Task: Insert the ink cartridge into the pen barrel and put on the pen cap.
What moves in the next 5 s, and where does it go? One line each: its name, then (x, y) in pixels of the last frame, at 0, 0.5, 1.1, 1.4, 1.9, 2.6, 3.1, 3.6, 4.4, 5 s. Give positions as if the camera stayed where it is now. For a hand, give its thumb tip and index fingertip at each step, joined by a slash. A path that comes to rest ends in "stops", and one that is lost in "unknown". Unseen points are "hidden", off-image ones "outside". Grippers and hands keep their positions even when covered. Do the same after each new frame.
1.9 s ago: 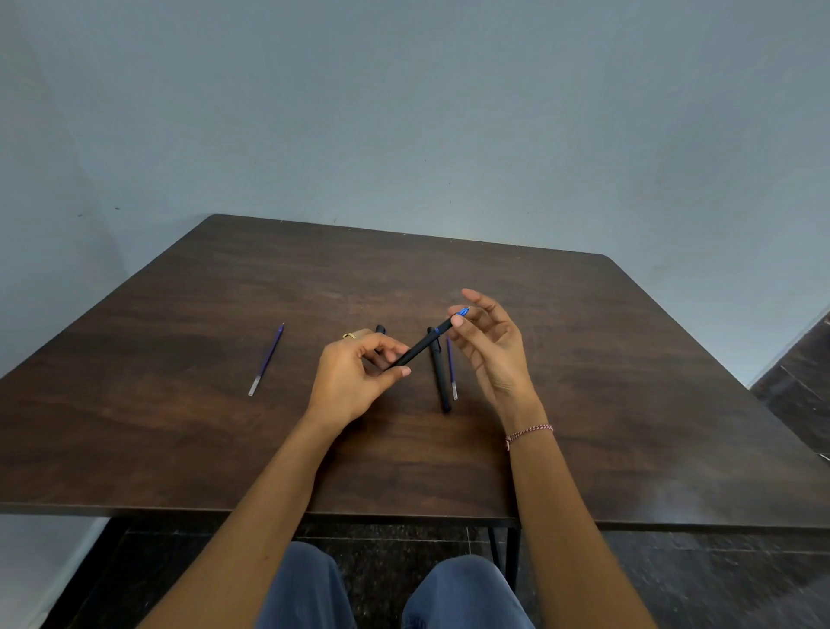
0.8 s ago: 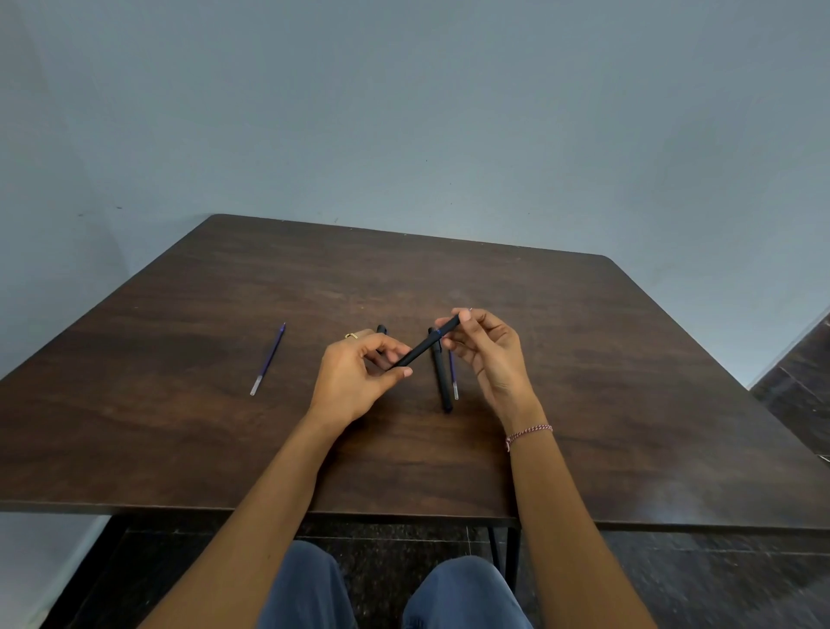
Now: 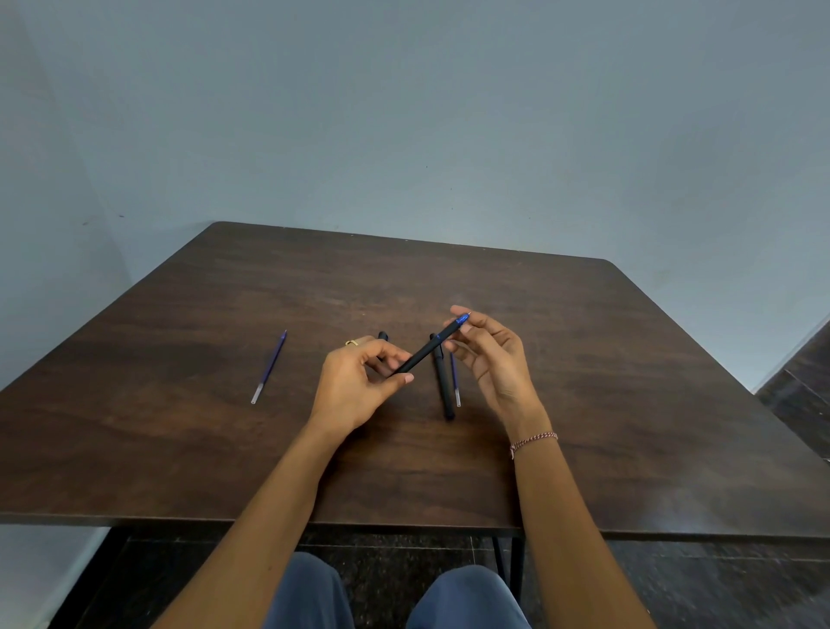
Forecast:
black pen with blue tip: (427, 349) (426, 350) (427, 349) (428, 348) (385, 313) (384, 313) (411, 339) (414, 346) (408, 336) (426, 335)
black pen cap with blue clip: (383, 337) (383, 337) (383, 337) (383, 337) hidden hidden (453, 315) (479, 295) (435, 301) (459, 294)
left hand: (410, 378)/(410, 356) (410, 379)/(409, 357) (413, 380)/(412, 358) (414, 382)/(413, 360) (385, 350)/(375, 335) (385, 352)/(374, 333) (400, 370)/(395, 351) (401, 375)/(398, 356) (398, 368)/(392, 349) (414, 373)/(410, 343)
right hand: (458, 329)/(452, 315) (452, 336)/(449, 314) (448, 334)/(445, 311) (447, 332)/(443, 311) (407, 314)/(396, 307) (388, 337)/(389, 333) (459, 305)/(465, 302) (479, 296)/(497, 283) (425, 313)/(443, 287) (438, 315)/(469, 279)

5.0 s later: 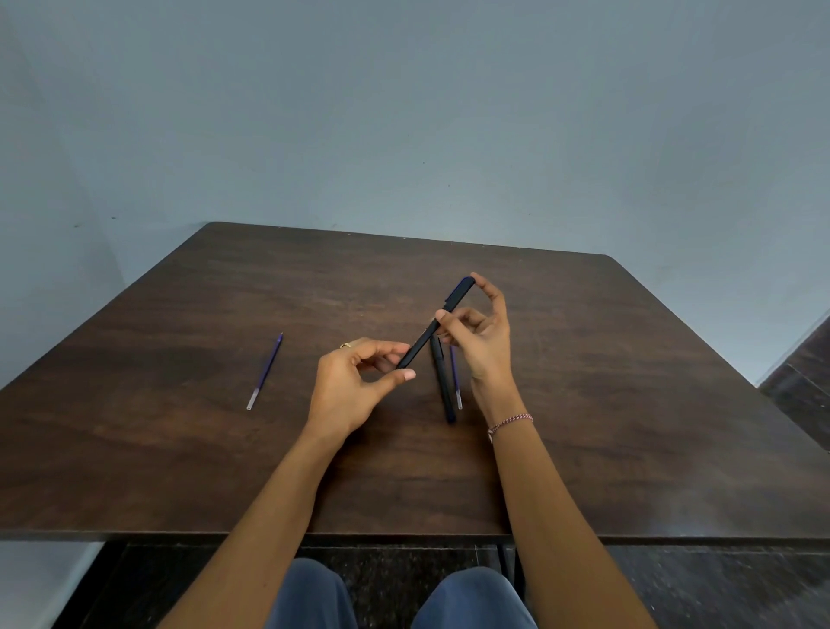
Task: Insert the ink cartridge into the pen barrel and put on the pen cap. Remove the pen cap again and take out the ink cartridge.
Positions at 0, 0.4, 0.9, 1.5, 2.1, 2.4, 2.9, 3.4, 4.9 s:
black pen with blue tip: (425, 336) (433, 339) (433, 341) (535, 368) (538, 376) (536, 375) (537, 374) (534, 380) (534, 380)
black pen cap with blue clip: (459, 293) (459, 298) (451, 306) (529, 337) (528, 349) stops
black pen barrel: (444, 389) (444, 389) (444, 389) (444, 389) (444, 389) (444, 389) (444, 389) hidden (421, 357)
black pen cap with blue clip: (436, 349) (436, 349) (436, 349) (436, 349) (436, 349) (436, 349) (436, 349) (436, 349) (414, 310)
left hand: (414, 375)/(409, 345) (420, 383)/(415, 351) (430, 382)/(419, 345) (563, 410)/(511, 305) (569, 415)/(521, 318) (568, 414)/(529, 316) (568, 412)/(519, 307) (529, 409)/(476, 303) (406, 339)/(375, 306)
right hand: (438, 315)/(468, 278) (440, 315)/(471, 285) (439, 309)/(455, 295) (558, 299)/(526, 322) (544, 314)/(525, 335) (542, 315)/(524, 333) (554, 308)/(530, 323) (521, 284)/(504, 291) (413, 311)/(426, 283)

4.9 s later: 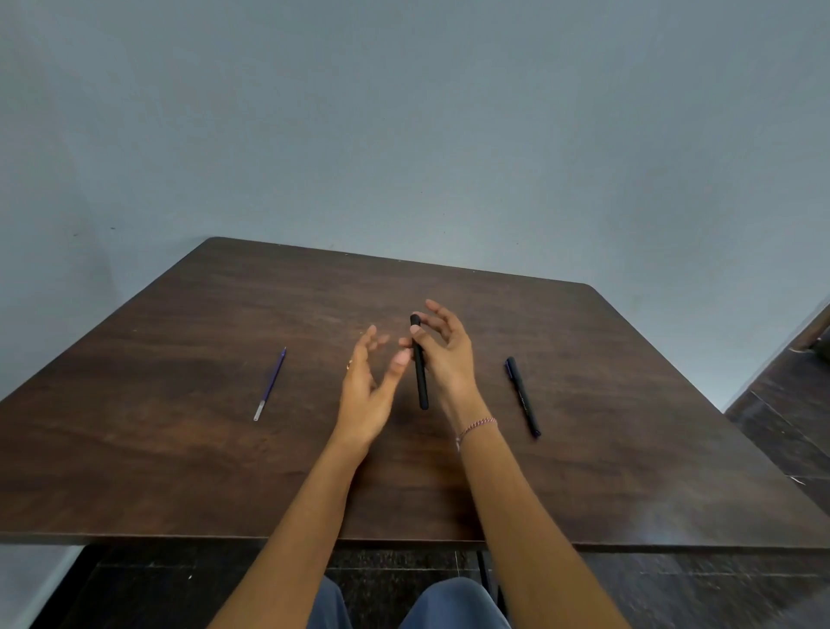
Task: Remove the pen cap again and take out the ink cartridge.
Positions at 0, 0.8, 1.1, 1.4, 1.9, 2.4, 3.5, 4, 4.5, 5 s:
black pen barrel: (420, 374) (406, 390) (385, 387) (386, 386) (384, 388) (381, 394) (375, 386) (398, 371) (408, 368) (379, 388)
black pen cap with blue clip: (416, 329) (385, 341) (368, 334) (379, 330) (374, 326) (362, 327) (362, 304) (377, 348) (384, 355) hidden
black and blue pen grip section: hidden hidden hidden hidden hidden hidden (368, 341) (410, 320) (423, 315) (378, 330)
left hand: (409, 357)/(379, 325) (384, 332)/(388, 335) (362, 326)/(376, 326) (373, 326)/(399, 323) (370, 321)/(387, 329) (360, 319)/(376, 328) (366, 319)/(358, 320) (382, 353)/(366, 356) (389, 348)/(368, 347) (363, 315)/(387, 310)
right hand: (413, 330)/(426, 305) (395, 347)/(403, 330) (379, 360)/(365, 359) (379, 361)/(369, 355) (374, 362)/(365, 371) (367, 366)/(363, 376) (362, 367)/(366, 374) (399, 344)/(400, 347) (410, 340)/(407, 340) (375, 360)/(361, 361)

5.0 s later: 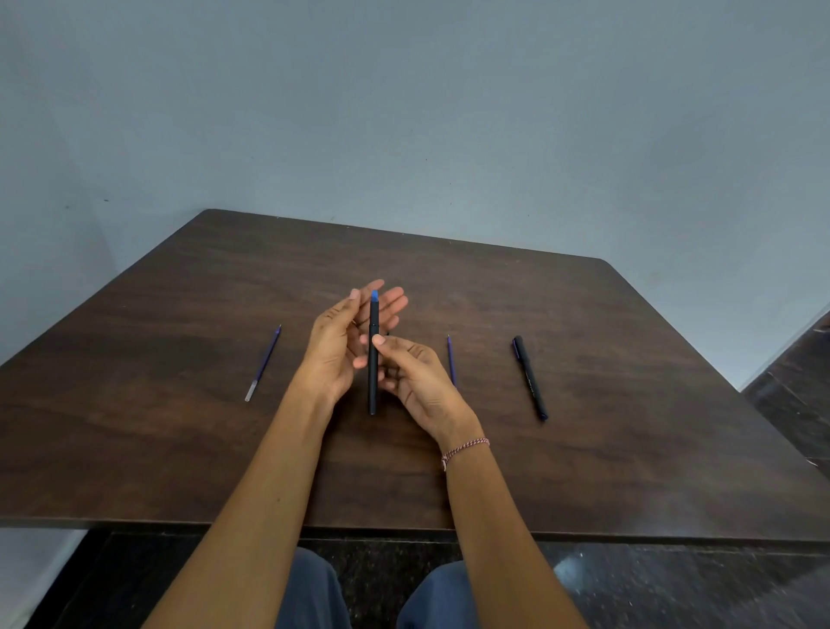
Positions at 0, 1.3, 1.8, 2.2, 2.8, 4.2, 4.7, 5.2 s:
left hand: (359, 291)/(385, 286) (375, 307)/(379, 294) (378, 313)/(376, 299) (374, 304)/(399, 298) (374, 307)/(380, 303) (380, 309)/(385, 289) (371, 301)/(379, 280) (371, 299)/(370, 278)

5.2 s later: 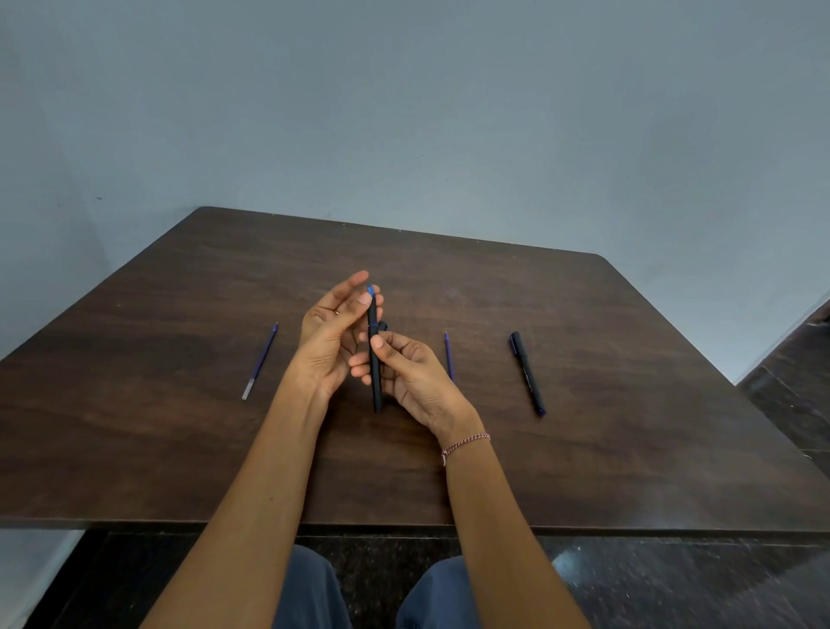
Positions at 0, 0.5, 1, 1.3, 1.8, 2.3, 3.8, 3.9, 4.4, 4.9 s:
black pen barrel: (376, 368) (377, 368) (377, 369) (377, 369) (377, 369) (377, 369) (379, 371) (376, 372) (370, 380) (392, 353)
black and blue pen grip section: (371, 303) (374, 303) (375, 304) (375, 304) (375, 304) (376, 303) (360, 293) (358, 292) (326, 283) (349, 320)
thin dark ink cartridge: hidden hidden hidden hidden hidden hidden (367, 320) (366, 320) (354, 322) (397, 293)
left hand: (367, 297)/(367, 275) (366, 300)/(390, 280) (362, 292)/(384, 279) (366, 297)/(386, 280) (363, 296)/(383, 279) (369, 294)/(381, 278) (362, 293)/(356, 282) (357, 292)/(352, 281) (325, 283)/(318, 276) (349, 323)/(343, 312)
right hand: (372, 341)/(358, 340) (372, 340)/(359, 339) (372, 341)/(360, 338) (373, 340)/(362, 338) (373, 340)/(361, 338) (373, 339)/(360, 337) (371, 340)/(365, 327) (369, 342)/(364, 329) (360, 351)/(355, 337) (390, 327)/(386, 325)

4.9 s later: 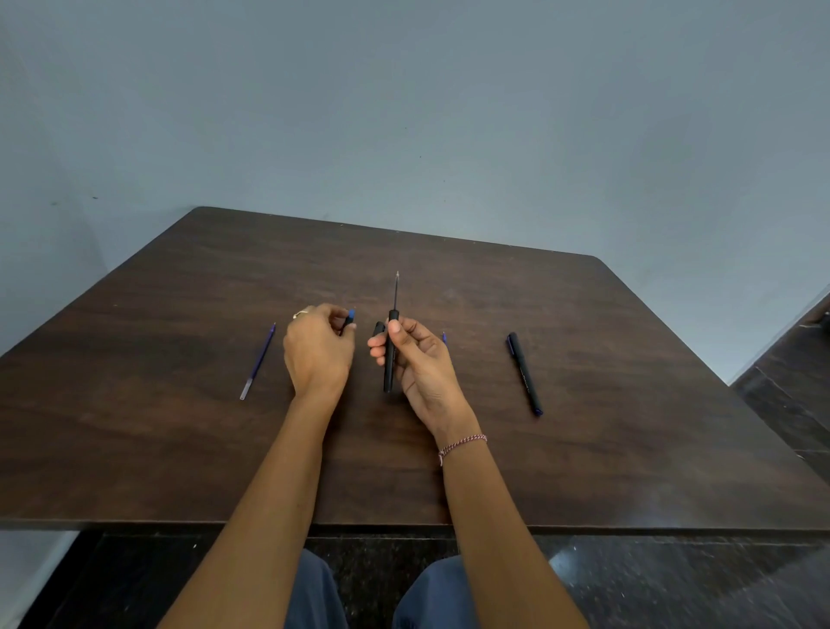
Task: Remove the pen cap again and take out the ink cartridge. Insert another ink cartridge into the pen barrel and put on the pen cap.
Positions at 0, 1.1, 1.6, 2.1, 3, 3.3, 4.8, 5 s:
black pen barrel: (390, 353) (388, 354) (381, 359) (364, 380) (374, 373) (373, 373) (392, 349) (396, 346)
black and blue pen grip section: (348, 320) (344, 340) (344, 340) (344, 340) (344, 340) (344, 340) (344, 340) hidden
thin dark ink cartridge: (396, 293) (388, 291) (376, 293) (336, 296) (293, 293) (276, 316) (234, 369) (234, 369)
left hand: (347, 323)/(342, 312) (370, 293)/(373, 298) (378, 299)/(383, 305) (334, 282)/(334, 287) (282, 270)/(280, 276) (286, 286)/(279, 293) (350, 316)/(346, 308) (381, 339)/(380, 321)
right hand: (389, 327)/(385, 325) (383, 323)/(376, 332) (372, 330)/(368, 338) (346, 355)/(353, 357) (357, 348)/(363, 350) (357, 346)/(364, 350) (392, 324)/(399, 327) (396, 322)/(405, 325)

